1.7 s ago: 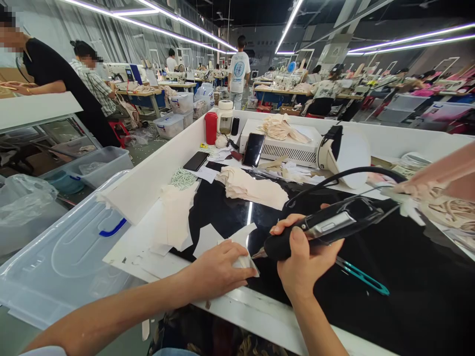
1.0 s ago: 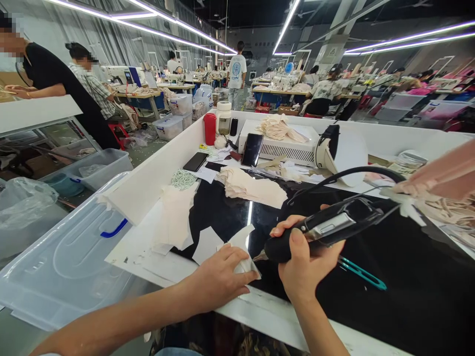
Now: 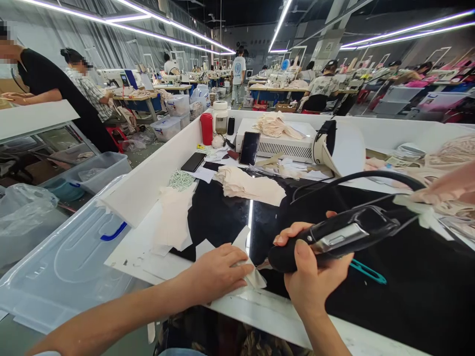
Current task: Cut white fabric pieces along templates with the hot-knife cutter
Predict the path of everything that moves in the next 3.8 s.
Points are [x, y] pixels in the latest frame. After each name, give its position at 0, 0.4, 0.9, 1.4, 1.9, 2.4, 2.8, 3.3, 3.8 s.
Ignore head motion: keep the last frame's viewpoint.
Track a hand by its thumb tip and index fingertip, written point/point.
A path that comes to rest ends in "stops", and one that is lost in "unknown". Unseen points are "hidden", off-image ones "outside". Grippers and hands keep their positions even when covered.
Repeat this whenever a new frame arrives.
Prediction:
black hot-knife cutter: [335, 235] [323, 229] [305, 220] [315, 230] [331, 229] [316, 220] [296, 212] [281, 205] [273, 199]
white fabric piece: [234, 255] [234, 254] [235, 256] [243, 276] [238, 280] [238, 282] stops
left hand: [246, 283]/[251, 271] [244, 283]/[252, 272] [246, 282]/[252, 270] [251, 284]/[252, 268] [239, 263]/[245, 260] [238, 269]/[245, 264] stops
right hand: [293, 236]/[330, 215] [292, 228]/[327, 209] [283, 221]/[316, 203] [286, 228]/[321, 208] [285, 230]/[313, 216] [283, 224]/[307, 218] [277, 218]/[305, 206] [272, 212]/[301, 199] [270, 207]/[289, 203]

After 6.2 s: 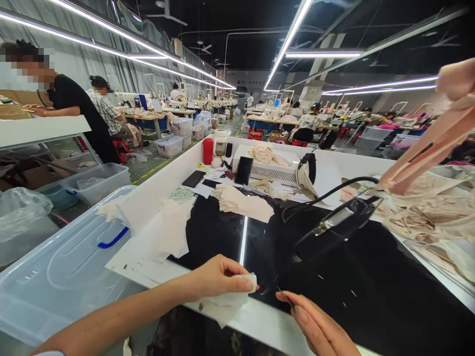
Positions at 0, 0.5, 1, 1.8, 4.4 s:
white fabric piece: [230, 300] [219, 310] [219, 315] [218, 316] [236, 238]
teal thread snips: hidden [265, 297] [256, 303] [252, 304] hidden
left hand: [257, 288]/[254, 292] [250, 299]/[255, 305] [247, 308]/[252, 315] [245, 313]/[249, 317] [235, 212]/[229, 218]

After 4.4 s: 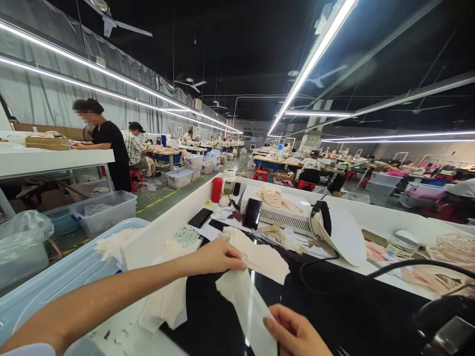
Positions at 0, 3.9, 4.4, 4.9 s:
white fabric piece: [246, 305] outside outside [243, 322]
left hand: [246, 267]/[239, 274] [238, 341]/[228, 352] outside [204, 300]/[211, 309]

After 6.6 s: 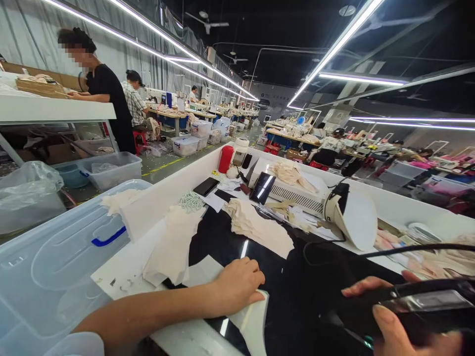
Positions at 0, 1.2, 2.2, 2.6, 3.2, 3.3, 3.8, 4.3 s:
black hot-knife cutter: [416, 311] [345, 264] [344, 261] [338, 259] [345, 261] [339, 261] [337, 261] [331, 258]
white fabric piece: [241, 307] [230, 301] [226, 297] [224, 294] stops
left hand: [261, 300]/[258, 285] [260, 300]/[259, 295] [259, 309]/[262, 311] [260, 313]/[261, 312] [254, 313]/[259, 314] [254, 313]/[258, 313] [255, 311]/[261, 311] [256, 309]/[260, 312]
right hand: [361, 287]/[396, 273] [319, 266]/[323, 253] [317, 268]/[321, 253] [316, 266]/[321, 251] [323, 265]/[327, 252] [319, 264]/[323, 252] [312, 264]/[319, 252] [307, 259]/[315, 251]

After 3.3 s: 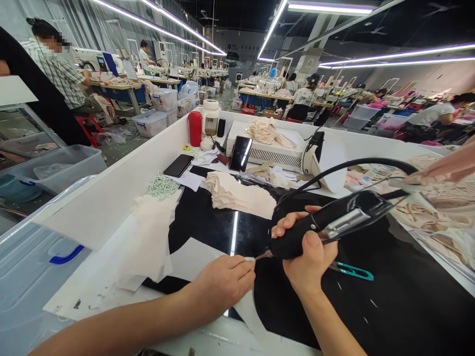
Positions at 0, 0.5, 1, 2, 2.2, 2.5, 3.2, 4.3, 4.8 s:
black hot-knife cutter: [330, 224] [327, 225] [321, 223] [352, 234] [371, 251] [359, 255] [351, 253] [351, 254] [352, 260]
white fabric piece: [215, 272] [215, 272] [215, 272] [210, 258] [208, 256] [208, 253] [207, 251] stops
left hand: [248, 280]/[252, 278] [248, 278]/[254, 276] [249, 277]/[254, 277] [238, 256]/[240, 254] [238, 255]/[243, 249] [254, 299]/[256, 291] [251, 297]/[255, 283] [252, 296]/[254, 284] [249, 293]/[255, 282]
right hand: [305, 227]/[308, 211] [298, 228]/[304, 212] [292, 224]/[300, 212] [318, 236]/[322, 219] [330, 251]/[334, 232] [327, 255]/[328, 235] [317, 253]/[321, 236] [316, 252]/[324, 238] [315, 258]/[321, 241]

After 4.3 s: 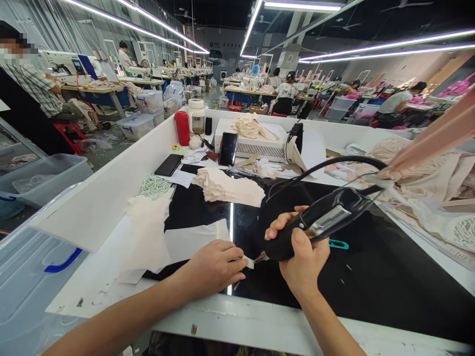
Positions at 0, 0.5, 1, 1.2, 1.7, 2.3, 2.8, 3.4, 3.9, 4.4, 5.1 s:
black hot-knife cutter: [318, 222] [318, 227] [326, 230] [326, 231] [327, 232] [327, 228] [304, 217] [307, 219] [315, 225] [308, 228] [320, 234]
left hand: [245, 275]/[247, 266] [243, 273]/[248, 263] [236, 254]/[242, 255] [236, 255]/[240, 259] [235, 257]/[237, 265] stops
right hand: [291, 225]/[298, 213] [290, 229]/[296, 216] [294, 234]/[301, 219] [296, 236]/[302, 222] [297, 237]/[302, 221] [297, 231]/[302, 216] [277, 222]/[286, 210] [281, 221]/[290, 210] [285, 226]/[294, 215] [280, 233]/[286, 218] [287, 235]/[294, 222]

